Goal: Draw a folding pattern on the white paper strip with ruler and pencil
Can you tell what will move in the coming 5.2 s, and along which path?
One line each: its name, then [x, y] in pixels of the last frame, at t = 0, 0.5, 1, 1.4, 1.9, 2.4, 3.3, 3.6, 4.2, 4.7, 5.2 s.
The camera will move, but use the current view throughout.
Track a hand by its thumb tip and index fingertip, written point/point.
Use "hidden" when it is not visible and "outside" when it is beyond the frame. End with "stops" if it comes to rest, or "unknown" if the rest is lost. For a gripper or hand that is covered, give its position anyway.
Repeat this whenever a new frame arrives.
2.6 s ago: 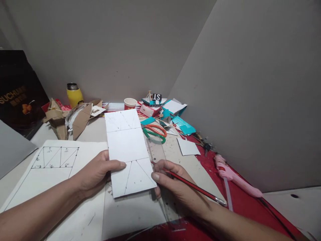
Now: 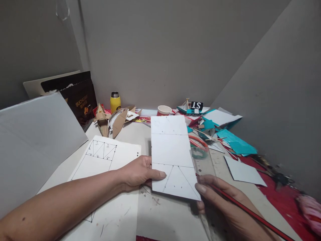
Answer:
white paper strip with pencil lines: [173, 155] [169, 148] [166, 144] [166, 141] [164, 144] [165, 142] [168, 146] [166, 145] [166, 144] [167, 147] [172, 150]
red and black pencil: [244, 209] [257, 214] [298, 239] outside [253, 223] [278, 234] [250, 212] [251, 211] [249, 211] [245, 210] [246, 208]
clear plastic ruler: [211, 199] [212, 198] [236, 200] [215, 202] [217, 200] [224, 195] [219, 191] [219, 189] [218, 189] [211, 189] [212, 195]
left hand: [169, 176]/[170, 174] [172, 173]/[171, 169] [170, 165]/[168, 165] [168, 165]/[169, 163] [164, 159]/[165, 159] [169, 166]/[169, 161] [171, 167]/[169, 157] [169, 167]/[168, 157] [167, 167]/[168, 158] [165, 164]/[164, 161] [171, 178]/[173, 164]
right hand: [192, 179]/[191, 182] [199, 177]/[194, 182] [229, 177]/[211, 177] [214, 191]/[191, 185] [213, 188]/[196, 180] [216, 177]/[200, 170] [208, 175]/[197, 161] [210, 176]/[197, 166] [210, 175]/[197, 164] [202, 178]/[196, 165] [200, 179]/[194, 168]

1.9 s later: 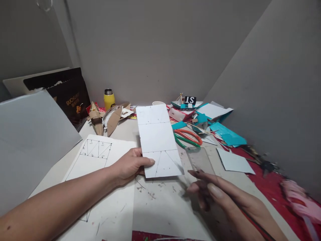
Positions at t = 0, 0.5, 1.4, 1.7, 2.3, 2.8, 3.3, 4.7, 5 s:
white paper strip with pencil lines: [158, 140] [158, 137] [161, 141] [160, 140] [159, 140] [161, 142] [165, 145] [166, 146] [166, 148]
red and black pencil: [241, 211] [264, 219] [239, 201] [240, 200] [238, 200] [235, 199] [235, 197] [249, 204] [250, 208]
clear plastic ruler: [208, 191] [214, 186] [211, 182] [210, 181] [209, 181] [203, 181] [204, 187] [210, 192] [205, 190]
left hand: [157, 154]/[159, 154] [162, 160]/[163, 156] [163, 162]/[162, 152] [162, 162]/[162, 152] [160, 162]/[162, 153] [158, 159]/[159, 157] [164, 172]/[166, 159] [166, 171]/[167, 160] [164, 171]/[162, 163]
right hand: [204, 180]/[189, 173] [207, 169]/[193, 163] [200, 167]/[190, 155] [201, 168]/[190, 160] [201, 167]/[190, 158] [194, 170]/[189, 159] [192, 172]/[187, 162] stops

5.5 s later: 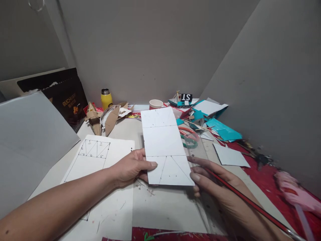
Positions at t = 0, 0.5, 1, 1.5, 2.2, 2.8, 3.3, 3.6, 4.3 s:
white paper strip with pencil lines: [165, 145] [164, 143] [161, 140] [152, 133] [159, 144] [164, 150] [166, 151] [167, 152] [173, 166]
red and black pencil: [243, 197] [249, 195] [254, 192] [290, 207] [282, 206] outside [285, 215] [285, 226] [305, 230]
clear plastic ruler: [203, 184] [213, 185] [217, 183] [227, 183] [211, 192] [264, 171] [218, 194] [207, 194] [225, 209]
left hand: [164, 166]/[163, 160] [165, 163]/[169, 156] [163, 159]/[165, 152] [159, 152]/[159, 147] [162, 161]/[157, 145] [163, 163]/[151, 139] [162, 168]/[159, 145] [163, 169]/[162, 152] [161, 163]/[161, 153]
right hand: [192, 168]/[188, 160] [195, 169]/[189, 157] [206, 160]/[192, 154] [229, 157]/[206, 163] [216, 160]/[219, 170] [288, 171]/[295, 173] [213, 169]/[203, 168] [201, 175]/[194, 178] [214, 178]/[209, 180]

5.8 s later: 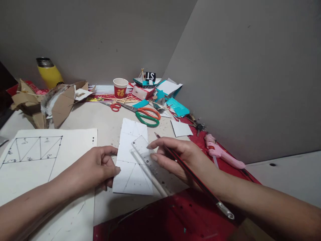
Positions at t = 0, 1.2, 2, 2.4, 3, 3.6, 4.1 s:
white paper strip with pencil lines: [133, 155] [136, 161] [136, 161] [136, 161] [136, 161] [135, 159] [134, 157]
red and black pencil: [193, 175] [179, 211] [217, 238] [212, 239] [209, 234] [180, 168] [190, 158]
clear plastic ruler: [154, 171] [139, 191] [154, 189] [164, 197] [168, 210] [172, 225] [172, 225]
left hand: [126, 170]/[123, 155] [123, 165]/[120, 163] [125, 153]/[124, 151] [122, 156]/[120, 149] [123, 155]/[119, 150] [128, 160]/[118, 159] [128, 159]/[125, 151]
right hand: [152, 155]/[148, 154] [148, 212]/[136, 175] [162, 195]/[151, 186] [183, 207]/[169, 206] [177, 217]/[164, 198] [153, 157]/[149, 144] [148, 152]/[148, 153]

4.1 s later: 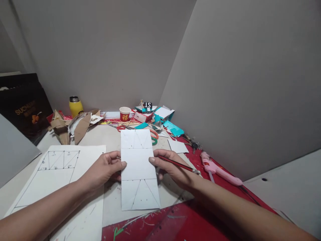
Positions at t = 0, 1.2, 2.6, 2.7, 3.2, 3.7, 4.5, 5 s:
white paper strip with pencil lines: [138, 167] [133, 172] [134, 168] [134, 168] [134, 168] [135, 169] [135, 173] [135, 176]
red and black pencil: [178, 165] [174, 168] [181, 156] [174, 155] [169, 160] [171, 165] [172, 167] [171, 171]
left hand: [133, 163]/[131, 161] [126, 152]/[120, 162] [125, 153]/[127, 152] [125, 153]/[126, 151] [125, 154]/[127, 151] [125, 155]/[128, 152] [122, 150]/[120, 153] [125, 152]/[125, 150]
right hand: [147, 159]/[148, 163] [143, 163]/[145, 166] [160, 142]/[155, 136] [157, 143]/[152, 138] [148, 150]/[143, 146] [144, 152]/[139, 150] [144, 155]/[140, 154] [142, 158]/[137, 158]

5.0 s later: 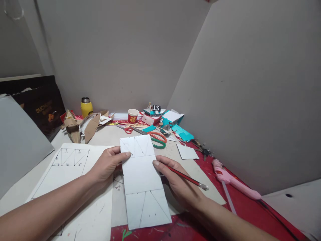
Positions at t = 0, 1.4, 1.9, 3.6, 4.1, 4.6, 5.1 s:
white paper strip with pencil lines: [143, 178] [142, 190] [143, 192] [150, 196] [151, 177] [138, 157] [142, 147]
red and black pencil: [183, 176] [179, 180] [179, 181] [184, 177] [188, 170] [185, 177] [187, 178]
left hand: [135, 154]/[135, 151] [131, 148]/[126, 151] [134, 154]/[127, 151] [142, 162]/[135, 172] [143, 162]/[136, 172] [129, 146]/[126, 153] [142, 159]/[140, 154]
right hand: [152, 160]/[146, 160] [146, 168]/[148, 178] [146, 168]/[145, 175] [151, 162]/[153, 167] [158, 155]/[157, 158] [150, 165]/[153, 176] [154, 158]/[149, 167]

